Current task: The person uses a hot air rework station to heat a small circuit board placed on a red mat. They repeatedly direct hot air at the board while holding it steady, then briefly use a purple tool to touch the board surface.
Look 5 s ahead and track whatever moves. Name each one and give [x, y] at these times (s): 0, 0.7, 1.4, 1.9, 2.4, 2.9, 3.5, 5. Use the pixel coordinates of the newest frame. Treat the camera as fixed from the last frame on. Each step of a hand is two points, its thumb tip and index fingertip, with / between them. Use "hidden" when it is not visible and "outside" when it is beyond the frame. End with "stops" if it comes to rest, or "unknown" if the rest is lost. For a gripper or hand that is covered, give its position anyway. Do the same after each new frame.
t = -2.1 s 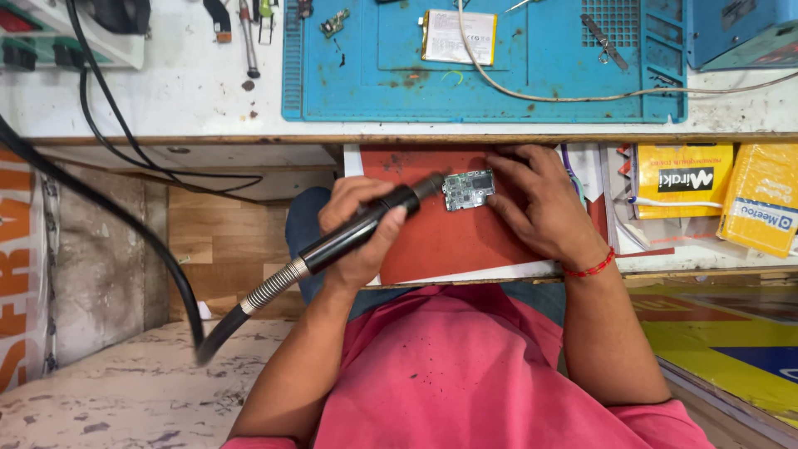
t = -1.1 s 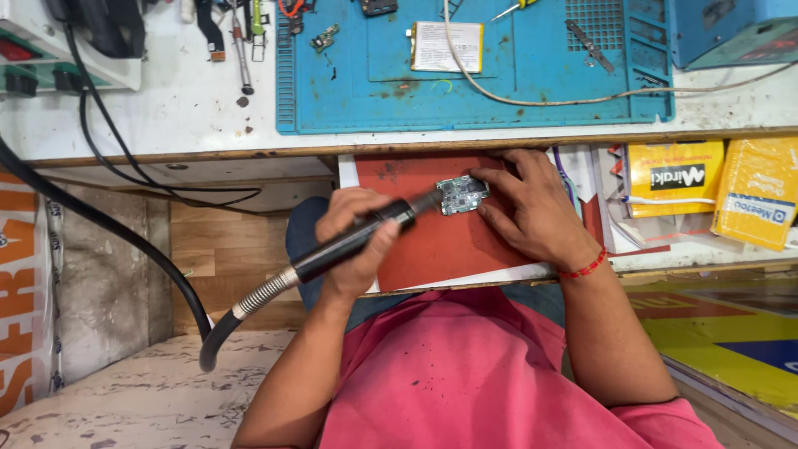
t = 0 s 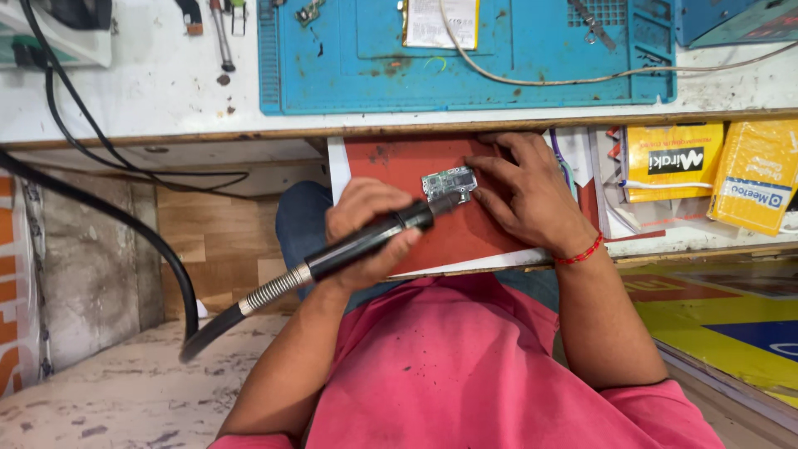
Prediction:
black hot air gun with hose: [370, 239] [368, 237] [368, 235] [362, 247] [367, 239] [368, 242] [357, 225] [365, 233]
left hand: [418, 234]/[405, 205] [416, 230]/[402, 201] [416, 232]/[404, 202] [415, 243]/[405, 214] [418, 234]/[407, 204] [417, 236]/[407, 205] [401, 208]/[385, 185] [417, 229]/[405, 199]

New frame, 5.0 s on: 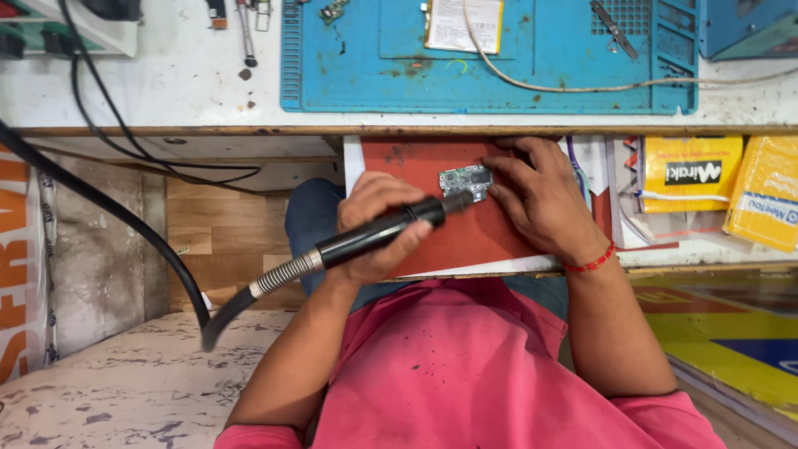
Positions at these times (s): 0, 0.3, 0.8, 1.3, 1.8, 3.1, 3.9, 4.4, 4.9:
black hot air gun with hose: [380, 232] [382, 241] [384, 239] [395, 237] [363, 225] [375, 238] [377, 232] [377, 225] [382, 225]
left hand: [432, 230]/[421, 199] [433, 237]/[422, 206] [433, 238]/[424, 206] [440, 234]/[426, 200] [404, 203]/[392, 183] [425, 228]/[413, 203] [425, 223]/[412, 193] [424, 210]/[407, 185] [432, 219]/[415, 188]

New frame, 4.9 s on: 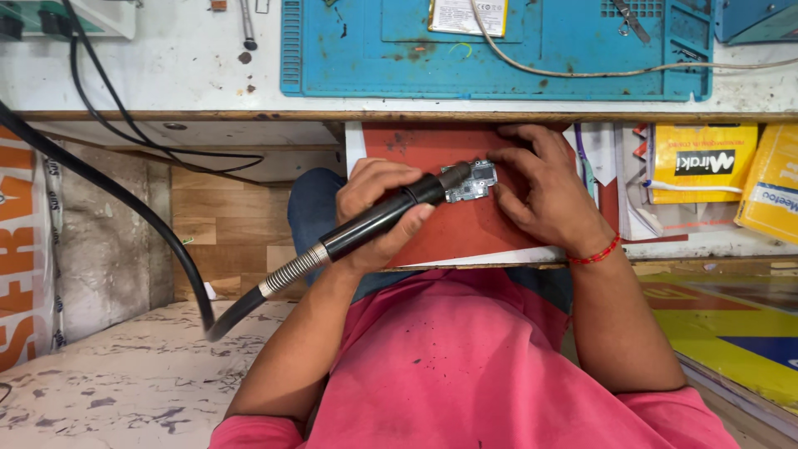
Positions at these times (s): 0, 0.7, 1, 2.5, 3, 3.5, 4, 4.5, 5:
black hot air gun with hose: [383, 217] [380, 226] [381, 233] [363, 221] [363, 221] [375, 224] [377, 234] [371, 231] [379, 226]
left hand: [433, 211]/[417, 180] [429, 217]/[417, 188] [432, 233]/[425, 200] [414, 204]/[401, 182] [419, 215]/[406, 188] [428, 218]/[416, 189] [430, 234]/[422, 203] [422, 223]/[412, 196] [427, 215]/[412, 188]

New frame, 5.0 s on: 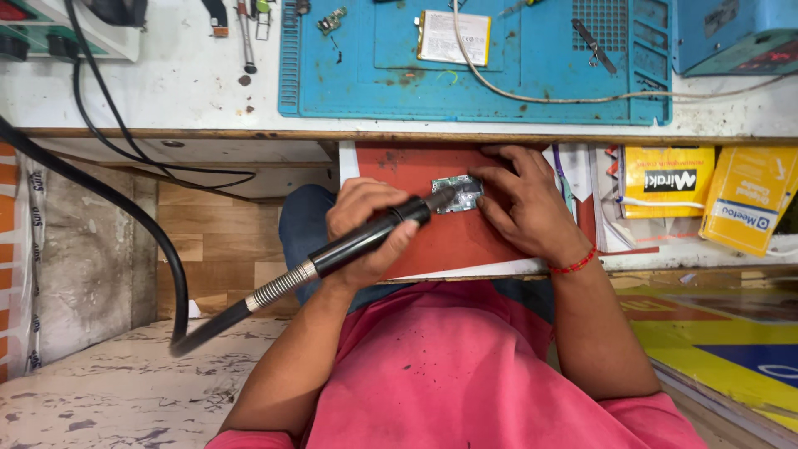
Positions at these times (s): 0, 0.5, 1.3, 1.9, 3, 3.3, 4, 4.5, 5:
black hot air gun with hose: [370, 236] [367, 228] [380, 244] [381, 236] [358, 234] [345, 229] [353, 233] stops
left hand: [417, 225]/[402, 199] [412, 219]/[399, 195] [428, 244]/[417, 212] [428, 233]/[416, 202] [398, 214]/[391, 198] [386, 206]/[379, 192] [402, 220]/[392, 200] stops
right hand: [482, 201]/[475, 169] [482, 204]/[473, 174] [480, 202]/[478, 171] [480, 202]/[477, 171] [467, 210]/[468, 170] [473, 209]/[470, 169] [475, 205]/[475, 165] stops

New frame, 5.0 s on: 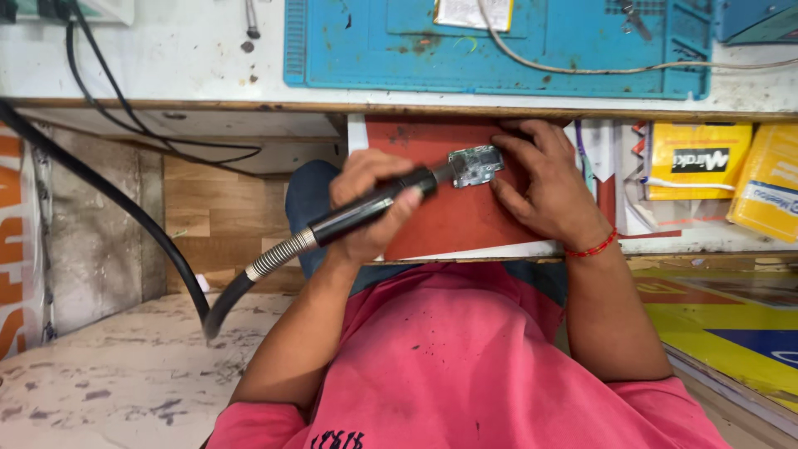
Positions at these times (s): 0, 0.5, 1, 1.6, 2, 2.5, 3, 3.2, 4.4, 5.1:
black hot air gun with hose: [374, 206] [375, 201] [386, 209] [379, 210] [385, 213] [389, 218] [385, 215] [387, 212] [382, 217] [390, 216]
left hand: [420, 195]/[409, 172] [421, 191]/[406, 163] [435, 207]/[421, 174] [427, 201]/[415, 174] [433, 212]/[422, 179] [439, 216]/[429, 185] [434, 210]/[423, 181] [434, 208]/[423, 179] [432, 209]/[424, 183] [439, 211]/[425, 181]

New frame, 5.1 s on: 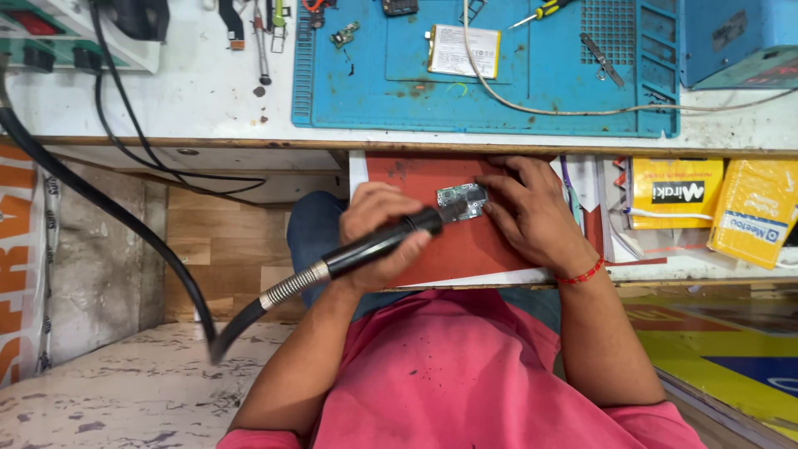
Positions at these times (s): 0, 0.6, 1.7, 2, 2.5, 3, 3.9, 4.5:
black hot air gun with hose: [383, 242] [367, 240] [376, 244] [380, 244] [380, 246] [360, 238] [346, 239] [352, 240]
left hand: [429, 236]/[416, 208] [410, 222]/[399, 207] [422, 239]/[412, 214] [426, 238]/[416, 211] [426, 240]/[416, 213] [399, 219]/[394, 205] [389, 223]/[383, 204] [396, 228]/[390, 208]
right hand: [486, 206]/[481, 176] [489, 203]/[484, 174] [490, 207]/[483, 177] [489, 205]/[484, 174] [488, 207]/[484, 176] [491, 206]/[485, 177] [567, 385]/[563, 340] [524, 359]/[529, 339]

